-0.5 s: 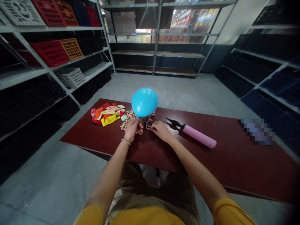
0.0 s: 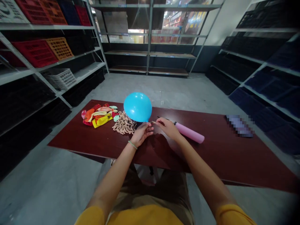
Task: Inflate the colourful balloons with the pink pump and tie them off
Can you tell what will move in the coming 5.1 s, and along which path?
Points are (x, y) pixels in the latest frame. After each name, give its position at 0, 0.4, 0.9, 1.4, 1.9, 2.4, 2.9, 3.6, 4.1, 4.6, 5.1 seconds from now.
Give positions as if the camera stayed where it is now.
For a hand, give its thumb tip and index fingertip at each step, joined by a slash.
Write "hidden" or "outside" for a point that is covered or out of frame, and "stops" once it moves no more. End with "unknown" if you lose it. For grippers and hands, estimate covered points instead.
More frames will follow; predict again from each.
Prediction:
blue balloon: (138, 107) (153, 108) (154, 115) (146, 116) (155, 119) (152, 144) (155, 127) (161, 125) (156, 110) (152, 114) (148, 109)
short beige cord: (155, 122) (160, 127) (153, 125) (145, 122) (157, 116) (144, 116) (141, 129) (152, 123) (149, 118) (150, 126) (152, 128)
left hand: (150, 123)/(150, 125) (154, 124)/(155, 126) (152, 134)/(153, 139) (140, 124)/(142, 123) (141, 123)/(145, 123) (140, 122)/(139, 123) (143, 117)/(143, 116) (151, 118)/(151, 121) (147, 121)/(145, 122) (146, 125)/(143, 131) (145, 128)/(145, 129)
right hand: (157, 123)/(156, 124) (165, 129)/(163, 129) (159, 135)/(156, 136) (152, 124)/(150, 125) (154, 116)/(154, 118) (146, 120)/(144, 122) (150, 112)/(150, 116) (156, 115)/(155, 116) (157, 122)/(152, 122) (158, 131)/(155, 132) (161, 132)/(161, 133)

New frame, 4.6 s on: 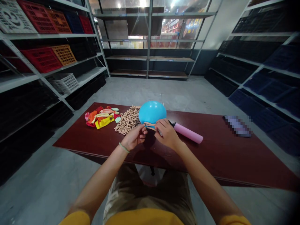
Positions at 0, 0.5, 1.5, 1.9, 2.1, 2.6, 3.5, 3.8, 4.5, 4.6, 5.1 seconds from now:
blue balloon: (152, 114) (148, 110) (153, 153) (157, 150) (158, 148) (158, 146) (164, 151) (166, 146) (165, 150) (166, 149) (163, 141)
short beige cord: (150, 126) (152, 127) (154, 126) (150, 122) (152, 121) (153, 123) (152, 126) (151, 125) (153, 126) (151, 126) (145, 122)
left hand: (147, 125)/(144, 131) (145, 127)/(145, 128) (151, 129)/(146, 131) (146, 123)/(142, 129) (148, 124)/(144, 130) (151, 128)/(147, 133) (149, 129)/(149, 126) (150, 129)/(148, 127) (149, 129)/(150, 126) (150, 129)/(150, 128) (147, 126)/(148, 128)
right hand: (157, 131)/(155, 132) (160, 132)/(160, 132) (158, 124)/(158, 125) (163, 125)/(160, 125) (162, 119)/(156, 120) (159, 119)/(155, 119) (157, 120)/(159, 119) (154, 118)/(156, 117) (153, 117)/(153, 117) (151, 119)/(150, 118) (150, 112)/(150, 109)

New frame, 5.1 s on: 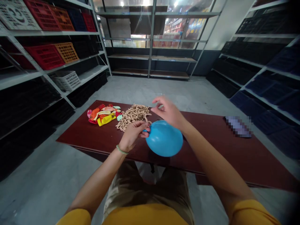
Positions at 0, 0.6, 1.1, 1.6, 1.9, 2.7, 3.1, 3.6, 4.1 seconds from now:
blue balloon: (164, 139) (159, 135) (162, 138) (161, 141) (162, 141) (159, 138) (160, 139) (160, 141) (156, 135)
short beige cord: (147, 120) (149, 123) (151, 127) (148, 128) (147, 127) (145, 128) (145, 128) (146, 127) (148, 128)
left hand: (149, 124)/(150, 126) (148, 122)/(149, 126) (147, 127)/(146, 125) (148, 127)/(146, 127) (150, 128)/(146, 128) (147, 127)/(146, 126) (148, 127)/(146, 126) (146, 127)/(145, 129) (144, 126)/(143, 127)
right hand: (152, 110)/(152, 107) (151, 123)/(150, 125) (156, 127)/(155, 129) (154, 133)/(153, 135) (153, 127)/(152, 128) (151, 126)/(151, 130) (148, 128)/(150, 131) (155, 127)/(155, 128) (161, 128)/(160, 129)

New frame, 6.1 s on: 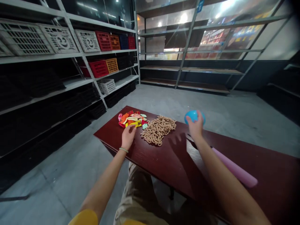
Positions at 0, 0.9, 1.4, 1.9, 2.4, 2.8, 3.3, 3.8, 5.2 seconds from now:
yellow balloon with a print: (136, 124) (138, 125) (173, 138) (180, 142) (176, 144) (166, 139) (163, 133) (160, 133) (153, 121)
pink hand pump: (229, 164) (229, 164) (229, 164) (229, 164) (226, 159) (211, 164) (197, 172) (181, 163) (191, 172)
left hand: (136, 128)/(136, 126) (124, 126)/(126, 125) (171, 143)/(173, 138) (184, 152)/(186, 154) (176, 147)/(179, 146) (168, 139)/(169, 133) (165, 133)/(166, 127) (161, 132)/(165, 136) (157, 128)/(159, 132)

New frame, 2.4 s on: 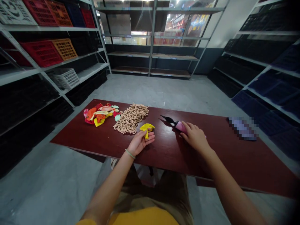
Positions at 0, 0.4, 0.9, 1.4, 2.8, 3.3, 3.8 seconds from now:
yellow balloon with a print: (147, 128) (136, 126) (131, 121) (127, 121) (121, 110) (122, 110) (124, 110)
pink hand pump: (186, 130) (175, 137) (164, 148) (150, 144) (160, 149) (147, 141) (157, 149)
left hand: (147, 131)/(151, 129) (139, 125)/(139, 120) (133, 120)/(134, 114) (129, 120)/(133, 124) (128, 117)/(130, 120) (130, 118)/(132, 122) (131, 118)/(134, 122)
right hand: (182, 132)/(182, 122) (175, 141)/(175, 127) (165, 152)/(163, 136) (151, 149)/(150, 133) (168, 160)/(165, 145) (153, 149)/(151, 135) (163, 158)/(161, 143)

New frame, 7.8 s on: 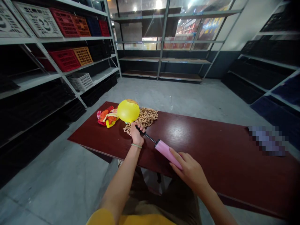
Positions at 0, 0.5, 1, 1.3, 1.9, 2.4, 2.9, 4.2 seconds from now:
pink hand pump: (166, 152) (165, 151) (159, 145) (163, 149) (157, 145) (172, 158) (155, 145) (168, 157)
right hand: (172, 162)/(170, 149) (172, 163)/(169, 150) (166, 156)/(162, 144) (170, 161)/(166, 148) (163, 155)/(160, 143) (179, 169)/(175, 156) (161, 155)/(158, 142) (174, 170)/(172, 155)

